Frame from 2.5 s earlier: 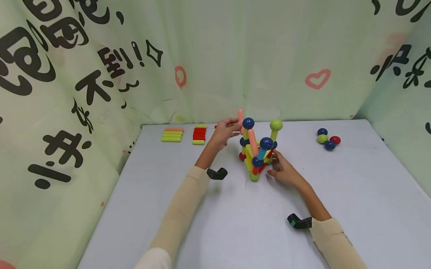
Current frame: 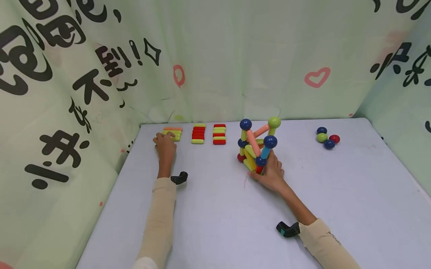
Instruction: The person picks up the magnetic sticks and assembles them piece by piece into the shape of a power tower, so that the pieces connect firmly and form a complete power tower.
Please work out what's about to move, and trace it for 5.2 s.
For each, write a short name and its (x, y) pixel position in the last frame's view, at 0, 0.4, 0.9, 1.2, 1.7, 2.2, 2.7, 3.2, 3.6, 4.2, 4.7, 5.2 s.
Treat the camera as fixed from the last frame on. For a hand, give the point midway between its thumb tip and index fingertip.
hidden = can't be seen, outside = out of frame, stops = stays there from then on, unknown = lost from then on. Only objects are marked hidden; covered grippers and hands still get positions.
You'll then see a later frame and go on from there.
magnetic stick-and-ball tower: (257, 148) (260, 151) (262, 157) (263, 154) (264, 152) (263, 151) (262, 151) (263, 151) (263, 151) (263, 150) (260, 151) (258, 152)
long pink stick: (261, 131) (260, 134) (256, 138) (252, 143) hidden hidden hidden hidden hidden hidden hidden hidden
long yellow-green stick: (172, 139) (172, 139) (171, 144) (175, 142) (205, 130) (250, 121) (263, 127) (267, 130) (268, 132) (267, 132) (265, 133) (262, 134)
short yellow-green stick: (197, 141) (197, 141) (197, 141) (197, 141) (197, 141) (197, 141) (197, 141) (197, 141) (197, 141) (199, 141) (202, 139) (244, 109)
left hand: (182, 138) (178, 140) (179, 142) (183, 142) (213, 128) (254, 122) (265, 129) (269, 130) (260, 128) (207, 141) (210, 138) (248, 112)
right hand: (264, 159) (266, 165) (267, 169) (276, 162) (272, 160) (270, 159) (270, 158) (270, 158) (270, 159) (269, 158) (267, 160) (265, 162)

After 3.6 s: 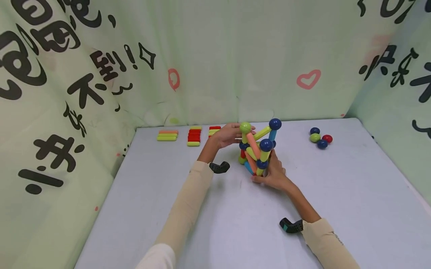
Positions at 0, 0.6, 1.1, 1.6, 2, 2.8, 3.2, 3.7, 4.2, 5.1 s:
long yellow-green stick: (262, 133) (261, 133) (259, 134) (257, 135) (256, 135) (257, 136) (257, 135) (266, 139) (269, 142) (270, 142)
short yellow-green stick: (193, 143) (194, 143) (197, 141) (238, 111) (244, 115) (256, 127) (255, 127) (266, 130) (270, 132) (270, 132)
short red stick: (215, 144) (215, 144) (215, 144) (215, 144) (215, 144) (215, 144) (215, 144) (219, 144) (239, 131) (256, 138)
left hand: (254, 129) (203, 143) (206, 140) (242, 114) (250, 116) (260, 124) (228, 135) (224, 146) (244, 133) (260, 138)
right hand: (265, 159) (264, 159) (262, 161) (260, 162) (275, 142) (275, 126) (269, 145) (270, 160) (274, 170) (271, 168)

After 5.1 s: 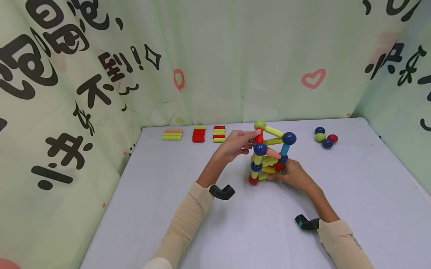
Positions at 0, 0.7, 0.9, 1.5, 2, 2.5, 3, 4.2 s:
magnetic stick-and-ball tower: (268, 154) (263, 151) (255, 147) stops
long yellow-green stick: (273, 141) (268, 141) (262, 139) (260, 133) (260, 134) (259, 133) (260, 133) hidden
short yellow-green stick: (274, 132) (270, 130) (266, 129) (263, 123) stops
short red stick: (259, 137) (254, 132) (250, 127) (248, 122) stops
short yellow-green stick: (219, 140) (219, 140) (219, 140) (222, 143) (231, 117) (241, 120) (255, 127) (256, 132)
left hand: (264, 137) (225, 139) (223, 140) (227, 143) (238, 121) (248, 122) (259, 129) (226, 139)
right hand: (275, 168) (267, 166) (260, 164) (262, 161) (276, 137) (275, 132) (276, 133) (270, 140)

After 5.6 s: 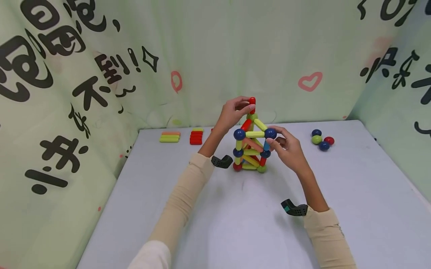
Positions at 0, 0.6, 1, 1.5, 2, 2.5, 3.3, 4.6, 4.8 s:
magnetic stick-and-ball tower: (253, 146) (253, 145) (253, 145) (253, 145) (253, 146) (253, 146) (253, 147) (252, 154) (253, 155)
short yellow-green stick: (261, 125) (261, 124) (261, 125) (261, 124) (261, 124) (261, 125) (263, 127) (263, 136) (266, 135)
short red stick: (246, 125) (246, 125) (246, 125) (247, 125) (246, 125) (248, 125) (249, 125) (255, 130) (254, 130)
short red stick: (253, 105) (253, 105) (253, 106) (253, 105) (253, 105) (253, 106) (256, 106) (272, 117) (272, 117)
short yellow-green stick: (217, 136) (217, 136) (217, 136) (220, 141) (233, 118) (242, 123) (241, 123) (240, 119) (240, 119)
short red stick: (195, 143) (195, 143) (195, 143) (195, 143) (195, 143) (195, 143) hidden (248, 134) (260, 136)
left hand: (258, 104) (243, 112) (224, 136) (226, 140) (239, 118) (247, 122) (214, 131) (252, 136) (263, 137)
right hand: (272, 134) (273, 134) (273, 134) (273, 134) (273, 133) (273, 133) (274, 136) (261, 149) (262, 149)

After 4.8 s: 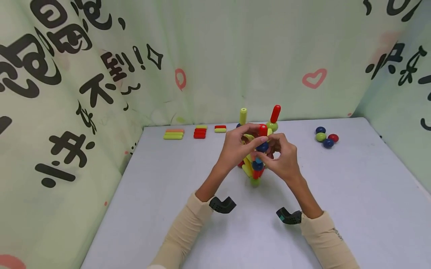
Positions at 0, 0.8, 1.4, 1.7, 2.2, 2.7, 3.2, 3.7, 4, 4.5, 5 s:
short yellow-green stick: (269, 132) (271, 138) (271, 138) (272, 137) (272, 138) (271, 138) (271, 138) (265, 137) (263, 136) (260, 131) (259, 132)
short red stick: (258, 127) (257, 130) (257, 131) (257, 130) (257, 130) (257, 130) (257, 130) (254, 132) (248, 133) (245, 131) (246, 130)
short red stick: (275, 114) (277, 117) (277, 117) (277, 118) (277, 118) (276, 118) (277, 118) (271, 117) (260, 114) (252, 111) (252, 111)
short yellow-green stick: (243, 116) (243, 120) (243, 120) (243, 120) (243, 120) (243, 120) (243, 120) (240, 125) (238, 129) stops
short red stick: (263, 133) (265, 140) (265, 140) (265, 140) (265, 140) (264, 139) (264, 140) (268, 141) (271, 136) (272, 130) (272, 131)
dark blue ball: (328, 143) (327, 143) (327, 143) (327, 144) (304, 103) (284, 103) (282, 104) (275, 103) (262, 100) (254, 97) (254, 97)
green ball: (321, 137) (321, 137) (321, 137) (321, 137) hidden hidden hidden hidden (316, 139) (296, 116) (276, 116)
left hand: (266, 134) (266, 145) (269, 148) (269, 149) (268, 149) (267, 149) (250, 134) (255, 141) stops
right hand: (265, 146) (311, 130) (329, 141) (328, 142) (307, 103) (290, 102) (307, 105) (318, 133) (317, 139) (299, 116) (281, 115)

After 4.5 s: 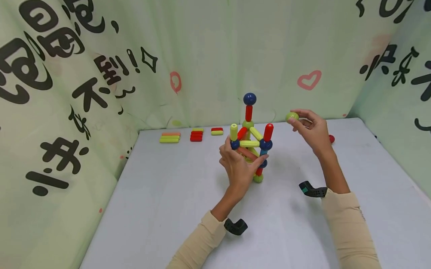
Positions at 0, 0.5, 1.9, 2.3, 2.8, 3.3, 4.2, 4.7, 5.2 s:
magnetic stick-and-ball tower: (251, 149) (250, 150) (262, 152) (262, 151) (263, 148) (261, 144) stops
short yellow-green stick: (257, 134) (256, 134) (266, 134) (266, 133) (266, 129) (259, 123) stops
short red stick: (242, 133) (242, 133) (252, 140) (254, 140) (255, 136) (255, 132) stops
short yellow-green stick: (250, 143) (250, 144) (269, 145) (272, 144) (273, 139) (273, 137) (273, 133) stops
short yellow-green stick: (234, 132) (233, 133) (258, 142) (261, 142) (264, 137) (265, 132) stops
short red stick: (268, 132) (268, 133) (284, 128) (285, 126) (284, 121) (283, 119) (281, 115) (281, 115) (277, 112)
green ball: (292, 117) (273, 118) (288, 114) (289, 113) (288, 108) (286, 101) (285, 101) (285, 101) (280, 99)
red ball: (331, 139) (331, 139) (328, 141) (320, 129) (309, 112) (269, 118) stops
long yellow-green stick: (169, 140) (169, 140) (169, 140) (169, 140) (169, 140) (169, 140) (169, 140) (172, 144) (216, 118)
left hand: (253, 144) (251, 145) (258, 166) (264, 165) (267, 162) (266, 157) (182, 143) (180, 143) (220, 113)
right hand: (295, 117) (277, 117) (326, 139) (321, 124) (309, 109) (272, 118) (279, 136) (272, 138) (272, 138)

